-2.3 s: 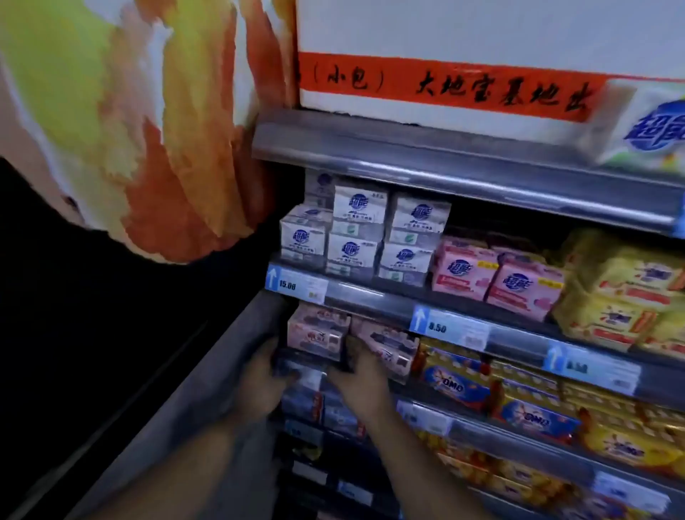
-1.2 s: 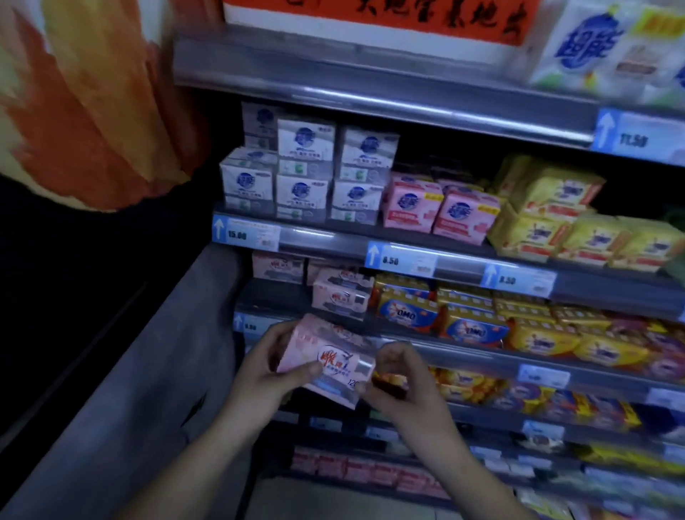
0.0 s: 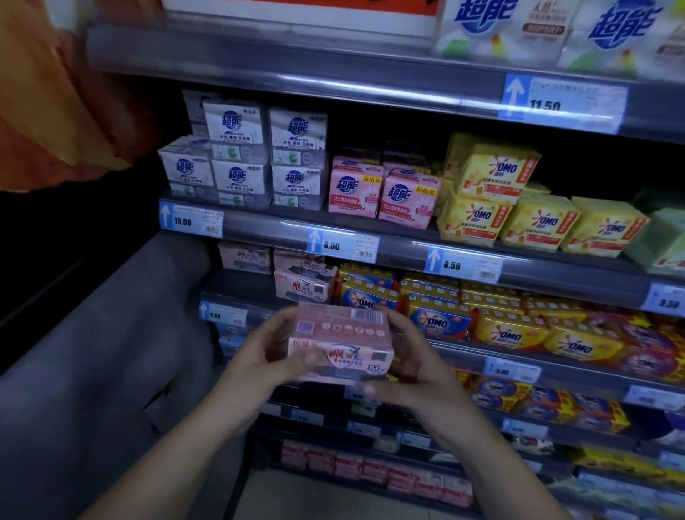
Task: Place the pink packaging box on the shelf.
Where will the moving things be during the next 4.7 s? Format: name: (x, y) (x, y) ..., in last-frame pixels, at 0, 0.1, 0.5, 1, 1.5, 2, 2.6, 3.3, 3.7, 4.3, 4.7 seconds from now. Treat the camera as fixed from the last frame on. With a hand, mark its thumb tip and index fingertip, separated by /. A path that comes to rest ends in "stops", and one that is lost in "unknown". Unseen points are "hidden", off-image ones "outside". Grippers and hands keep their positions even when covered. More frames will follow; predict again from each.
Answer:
pink soap box: (340, 342) (338, 339) (296, 337) (228, 283) (234, 271) stops
pink soap box: (305, 279) (305, 279) (305, 279) (305, 279) (305, 279) (303, 280) (303, 320) (390, 347) (390, 343) (395, 333) (360, 320)
left hand: (320, 366)/(313, 305) (314, 384)/(304, 293) (269, 322)/(277, 318) (215, 294)/(215, 284) (226, 284)/(218, 270) (298, 308)/(281, 262) (301, 334)/(284, 290) (381, 377)/(368, 307) (377, 350)/(365, 297) (375, 355)/(366, 294) (337, 315)/(333, 286)
right hand: (358, 383)/(373, 309) (357, 358)/(370, 308) (336, 335)/(337, 316) (249, 297)/(257, 272) (239, 299)/(249, 276) (313, 317)/(319, 284) (338, 342)/(337, 326) (432, 344)/(407, 344) (423, 352)/(434, 328) (443, 329)/(427, 319) (385, 325)/(395, 307)

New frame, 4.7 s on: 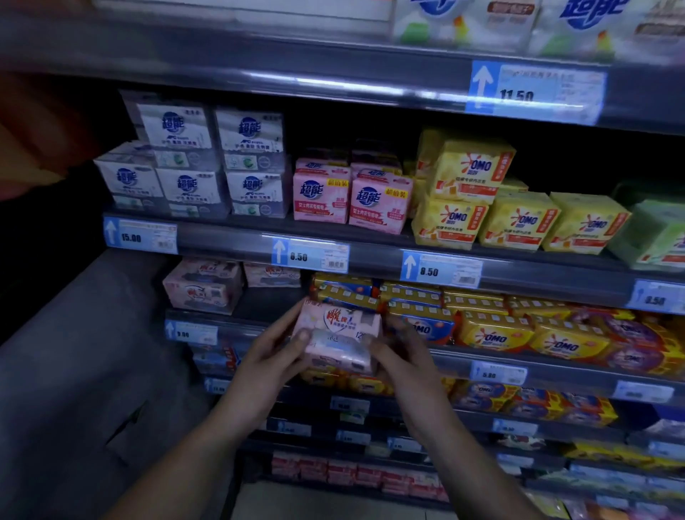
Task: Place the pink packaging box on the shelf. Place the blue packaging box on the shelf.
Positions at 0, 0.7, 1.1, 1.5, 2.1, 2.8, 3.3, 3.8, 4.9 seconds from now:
pink soap box: (336, 336) (269, 299) (272, 292) stops
blue OMO soap pack: (346, 297) (346, 297) (346, 297) (349, 308) (372, 357) (372, 359) (373, 348) (374, 338) (341, 310)
left hand: (309, 333)/(306, 300) (246, 309)/(234, 286) (247, 318)/(242, 287) (339, 329)/(327, 285) (347, 344)/(340, 335) (318, 344)/(318, 354) (334, 331)/(337, 334) (347, 357)/(329, 318) (319, 340)/(311, 307)
right hand: (363, 340)/(374, 318) (288, 318)/(295, 293) (295, 328)/(296, 306) (358, 345)/(367, 308) (415, 359)/(408, 347) (419, 362)/(419, 364) (408, 346)/(408, 330) (395, 357)/(402, 322) (369, 349)/(373, 329)

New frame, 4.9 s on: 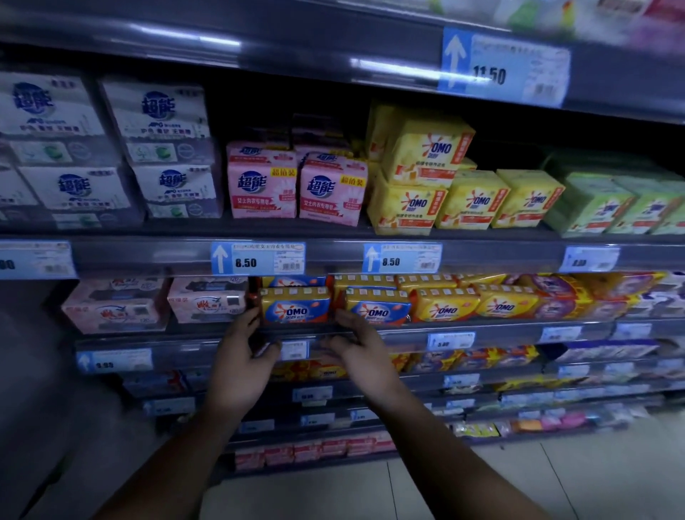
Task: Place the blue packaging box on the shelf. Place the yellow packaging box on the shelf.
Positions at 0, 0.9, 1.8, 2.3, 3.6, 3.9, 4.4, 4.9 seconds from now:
blue OMO soap pack: (375, 307) (441, 332) (475, 314) (468, 310) (385, 305) (369, 305) stops
yellow OMO soap pack: (444, 306) (444, 306) (444, 306) (444, 306) (444, 306) (444, 306) (446, 305) (486, 318)
left hand: (275, 343)/(260, 308) (437, 330)/(412, 320) (434, 314)/(446, 320) (430, 310)/(442, 313) (358, 323)/(357, 296) (349, 338)/(343, 301) (446, 329)/(421, 291) (475, 323)/(463, 306)
right hand: (329, 343)/(331, 321) (464, 324)/(461, 321) (512, 308)/(515, 307) (501, 307)/(508, 310) (416, 325)/(407, 303) (397, 338)/(391, 305) (477, 324)/(472, 320) (520, 322)/(521, 319)

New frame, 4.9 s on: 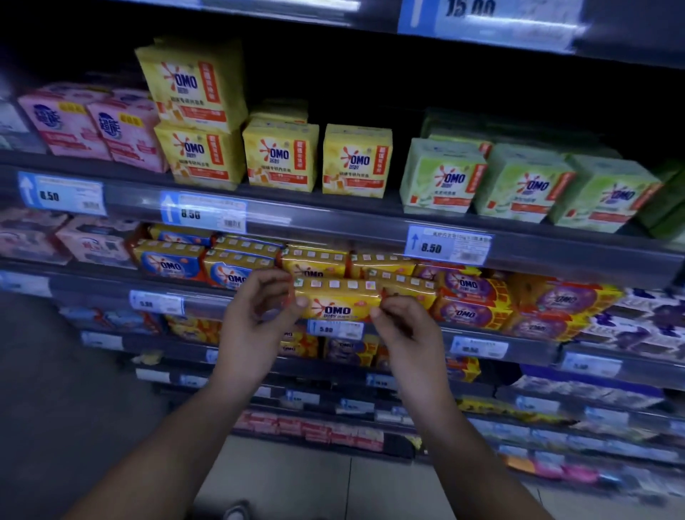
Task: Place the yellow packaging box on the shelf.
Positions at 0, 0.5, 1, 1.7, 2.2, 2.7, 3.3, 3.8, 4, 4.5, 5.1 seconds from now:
yellow OMO soap pack: (336, 300) (347, 312) (339, 303) (364, 300) (338, 300) (316, 277) stops
yellow OMO soap pack: (406, 289) (406, 289) (406, 289) (406, 289) (406, 289) (406, 289) (401, 292) (405, 302) (419, 313) (417, 322) (419, 325)
left hand: (301, 299)/(292, 279) (297, 298)/(303, 292) (290, 292)/(293, 294) (323, 298)/(324, 284) (301, 302)/(299, 287) (289, 293)/(283, 268) (365, 317)/(356, 275) (392, 299)/(378, 281) (406, 301)/(389, 290) (369, 313)/(381, 313) (370, 315)/(373, 305)
right hand: (373, 311)/(376, 309) (397, 317)/(388, 319) (385, 320)/(382, 323) (406, 298)/(391, 299) (376, 303)/(373, 291) (336, 296)/(341, 270) (428, 327)/(430, 310) (447, 318)/(449, 307) (464, 307)/(467, 301) (473, 324)/(470, 306) (475, 331)/(458, 322)

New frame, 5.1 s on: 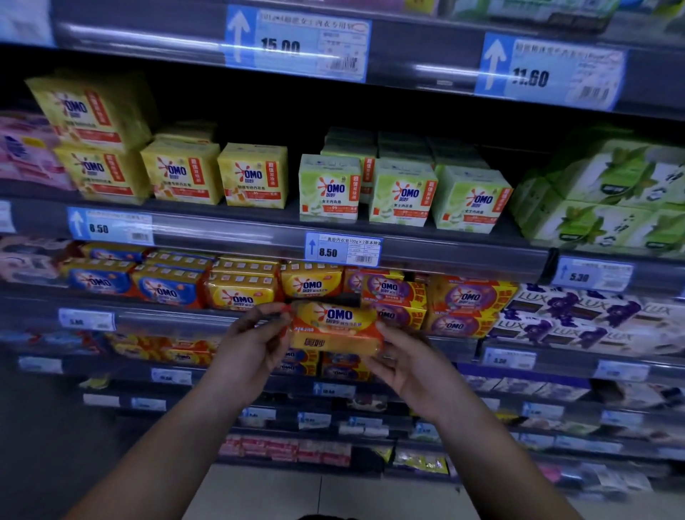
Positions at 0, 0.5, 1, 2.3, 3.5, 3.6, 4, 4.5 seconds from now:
yellow OMO soap pack: (335, 327) (332, 330) (326, 319) (315, 296) stops
purple OMO soap twin pack: (393, 301) (393, 301) (393, 301) (393, 301) (437, 352) (442, 358) (431, 382) (415, 370)
left hand: (286, 320)/(287, 310) (282, 321)/(291, 306) (293, 318)/(291, 304) (380, 333)/(370, 295) (429, 385)/(399, 322) (425, 396)/(400, 322) (407, 414)/(389, 336) (392, 360)/(383, 340)
right hand: (375, 328)/(368, 321) (360, 344)/(370, 313) (359, 328)/(361, 302) (413, 347)/(422, 316) (490, 348)/(470, 334) (489, 367)/(474, 344) (471, 432)/(479, 362) (455, 373)/(454, 353)

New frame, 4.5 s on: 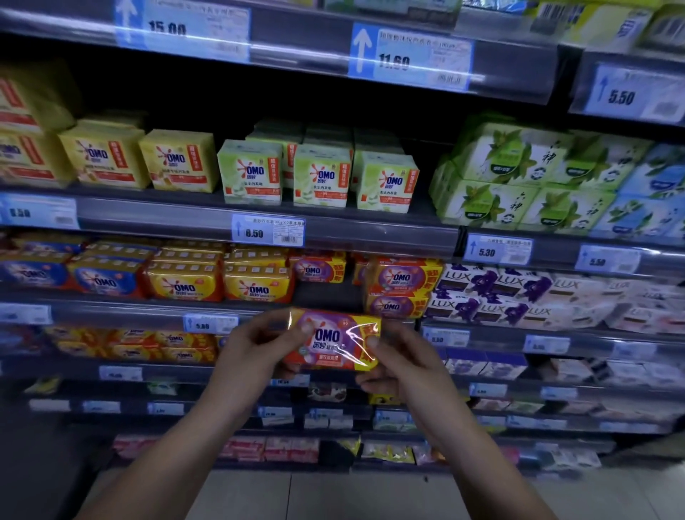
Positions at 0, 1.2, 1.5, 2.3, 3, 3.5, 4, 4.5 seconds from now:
purple OMO soap twin pack: (334, 340) (325, 286) stops
purple OMO soap twin pack: (400, 288) (400, 288) (400, 288) (401, 287) (499, 345) (515, 344) (500, 349) (484, 333)
left hand: (304, 327)/(300, 311) (323, 321)/(313, 281) (315, 322)/(305, 287) (390, 299)/(381, 275) (506, 349)/(475, 308) (512, 336)/(487, 316) (491, 364)/(467, 290) (460, 336)/(443, 296)
right hand: (368, 340)/(372, 324) (331, 312)/(352, 282) (361, 325)/(364, 301) (429, 304)/(435, 278) (552, 325)/(508, 328) (552, 355)/(537, 321) (536, 382)/(538, 310) (523, 341)/(505, 312)

